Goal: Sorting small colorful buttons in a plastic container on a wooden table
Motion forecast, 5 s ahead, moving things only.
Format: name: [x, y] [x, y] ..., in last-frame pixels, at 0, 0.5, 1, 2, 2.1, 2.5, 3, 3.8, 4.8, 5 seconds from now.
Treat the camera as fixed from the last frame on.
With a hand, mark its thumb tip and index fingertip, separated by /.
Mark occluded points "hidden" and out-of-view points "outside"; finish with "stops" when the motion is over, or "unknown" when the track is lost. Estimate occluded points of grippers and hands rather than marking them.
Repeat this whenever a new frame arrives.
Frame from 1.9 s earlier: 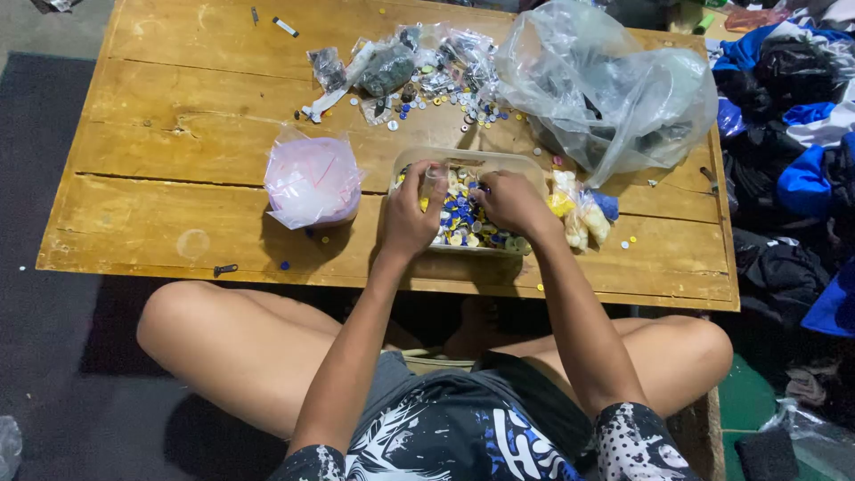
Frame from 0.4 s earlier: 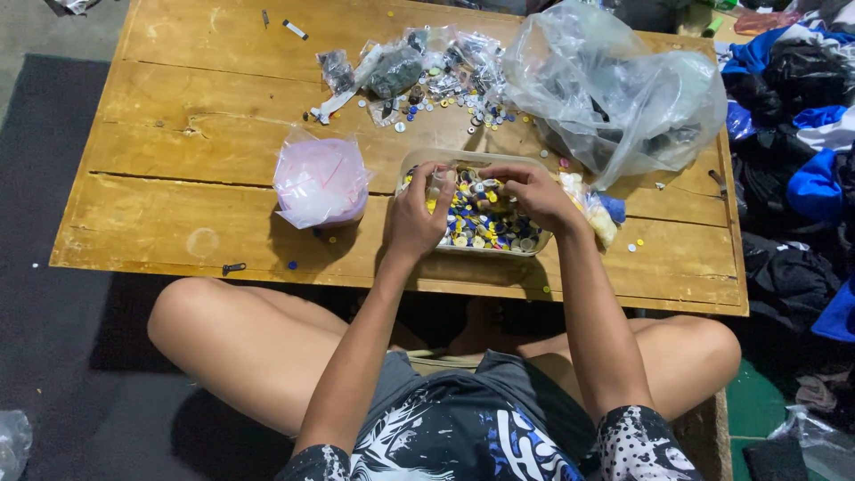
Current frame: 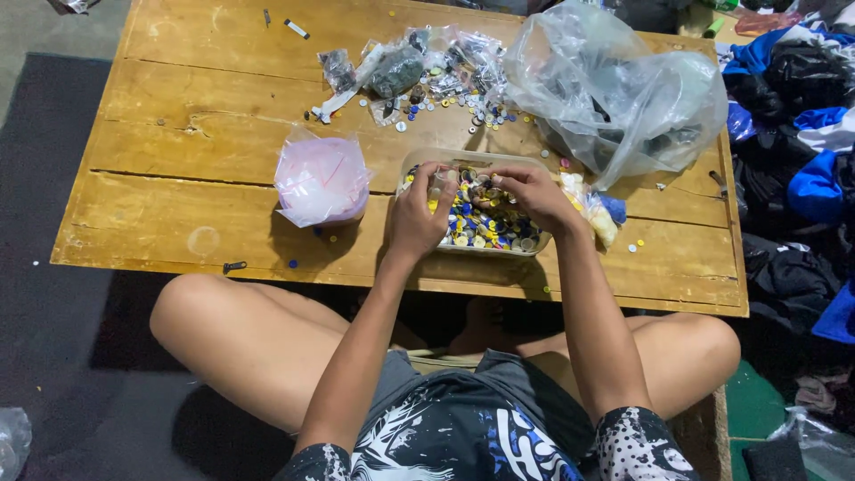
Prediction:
small clear plastic bag with yellow buttons: [440, 188] [439, 188] [441, 190] [448, 191] [456, 196] stops
left hand: [456, 183]/[446, 168] [456, 182]/[448, 168] [457, 184]/[448, 169] [466, 192]/[454, 175] [473, 202]/[461, 183] stops
right hand: [492, 173]/[481, 165] [488, 196]/[480, 167] [493, 172]/[485, 159] [487, 189]/[485, 174] [489, 183]/[489, 168] [480, 180]/[479, 167] [479, 181]/[479, 167] [512, 190]/[489, 170] [481, 189]/[482, 182] [490, 180]/[484, 179]

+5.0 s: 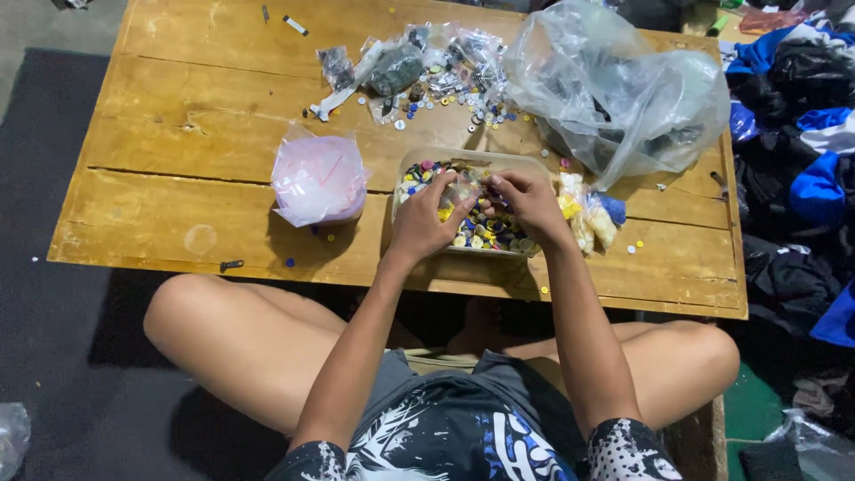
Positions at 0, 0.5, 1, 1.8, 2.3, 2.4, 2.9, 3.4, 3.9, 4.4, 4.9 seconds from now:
small clear plastic bag with yellow buttons: [454, 195] [457, 195] [454, 192] [438, 180] [435, 175] [437, 176] [441, 175] [444, 185] stops
left hand: [473, 204]/[462, 180] [475, 202]/[463, 178] [473, 197]/[460, 173] [452, 177]/[446, 158] [449, 170]/[443, 154] [451, 170]/[443, 156] [454, 168]/[447, 156] [461, 179]/[451, 164] stops
right hand: [488, 181]/[482, 180] [490, 180]/[480, 168] [504, 190]/[490, 168] [452, 211]/[453, 181] [480, 191]/[468, 182] [483, 189]/[475, 178] [506, 185]/[501, 183] [478, 236]/[464, 227] [491, 200]/[475, 189] [483, 205]/[474, 190] [488, 192]/[485, 176]

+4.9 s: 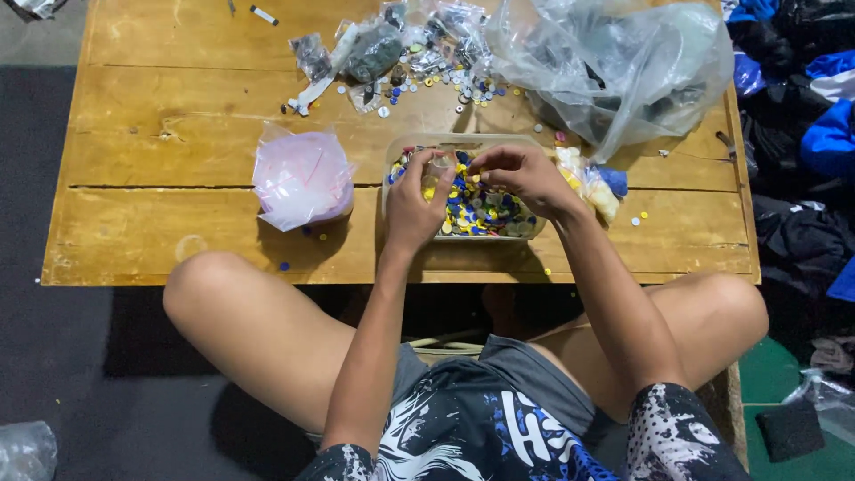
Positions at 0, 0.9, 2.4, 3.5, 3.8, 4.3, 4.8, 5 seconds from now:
small clear plastic bag with yellow buttons: [436, 175] [446, 178] [415, 171] [454, 191] [447, 180] [438, 177] stops
left hand: [452, 167]/[444, 150] [465, 182]/[453, 159] [428, 165]/[415, 149] [473, 200]/[467, 172] [458, 179]/[460, 163] [447, 173]/[448, 153] stops
right hand: [480, 177]/[475, 160] [485, 166]/[477, 151] [457, 200]/[446, 188] [481, 176]/[477, 155] [502, 165]/[497, 150] [465, 199]/[447, 183] [494, 158]/[479, 153] [486, 165]/[475, 153]

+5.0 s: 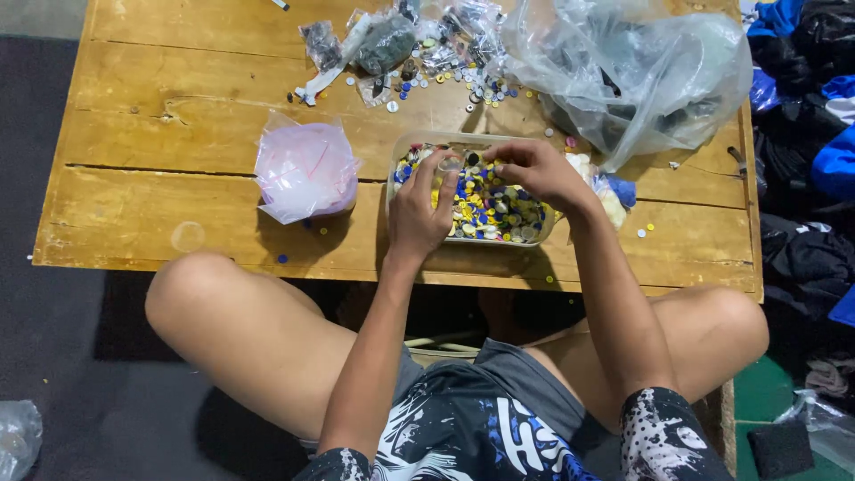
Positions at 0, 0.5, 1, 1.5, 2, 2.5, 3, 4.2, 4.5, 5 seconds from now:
small clear plastic bag with yellow buttons: [444, 175] [442, 176] [445, 175] [449, 177] [449, 174] [458, 177] [465, 188] [441, 173] [451, 183] [464, 197]
left hand: [455, 174]/[453, 153] [454, 172]/[453, 151] [455, 173]/[455, 153] [460, 173]/[460, 155] [461, 172]/[458, 154] [470, 178]/[467, 157] [481, 202]/[477, 169] [464, 178]/[453, 152] [468, 193]/[458, 166] [476, 211]/[475, 182]
right hand: [497, 168]/[486, 155] [489, 167]/[488, 157] [503, 156]/[490, 148] [492, 174]/[484, 154] [479, 177]/[480, 160] [483, 175]/[478, 166] [493, 179]/[476, 160] stops

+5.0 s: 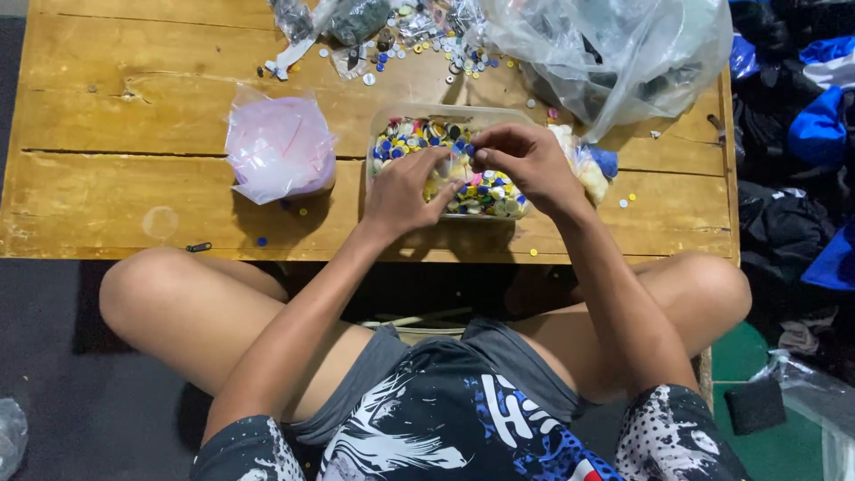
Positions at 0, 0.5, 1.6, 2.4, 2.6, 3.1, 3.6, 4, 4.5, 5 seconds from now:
small clear plastic bag with yellow buttons: [445, 172] [433, 162] [430, 157] [429, 168] [434, 169] [431, 166] stops
left hand: [458, 187]/[455, 157] [452, 170]/[444, 142] [437, 158]/[436, 134] [457, 178]/[440, 154] [461, 185]/[444, 154] [456, 172]/[445, 152] [454, 167]/[439, 141] stops
right hand: [478, 157]/[474, 140] [488, 146]/[480, 137] [453, 188]/[439, 175] [474, 162]/[469, 145] [484, 152]/[475, 134] [474, 147]/[469, 134] [454, 182]/[449, 172] [468, 156]/[464, 142] [469, 160]/[462, 141] [455, 200]/[451, 189]

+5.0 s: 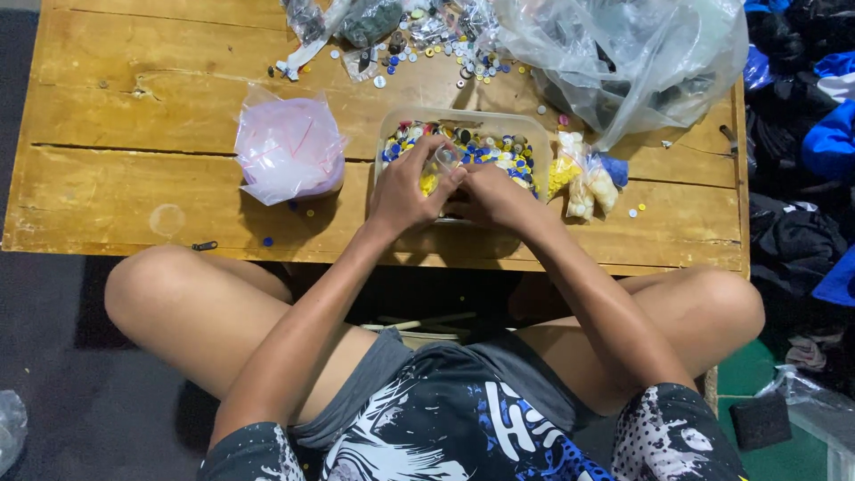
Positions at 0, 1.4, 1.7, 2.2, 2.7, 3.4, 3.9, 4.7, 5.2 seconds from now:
left hand: [464, 175]/[453, 147] [464, 175]/[454, 147] [468, 174]/[460, 150] [475, 190]/[462, 154] [472, 183]/[461, 155] stops
right hand: [463, 205]/[460, 194] [456, 198]/[460, 193] [485, 168]/[475, 158] [492, 162]/[482, 139] [479, 155]/[478, 136] [477, 197]/[470, 195] [471, 197]/[476, 191] [479, 180]/[466, 171] [471, 177]/[465, 171]

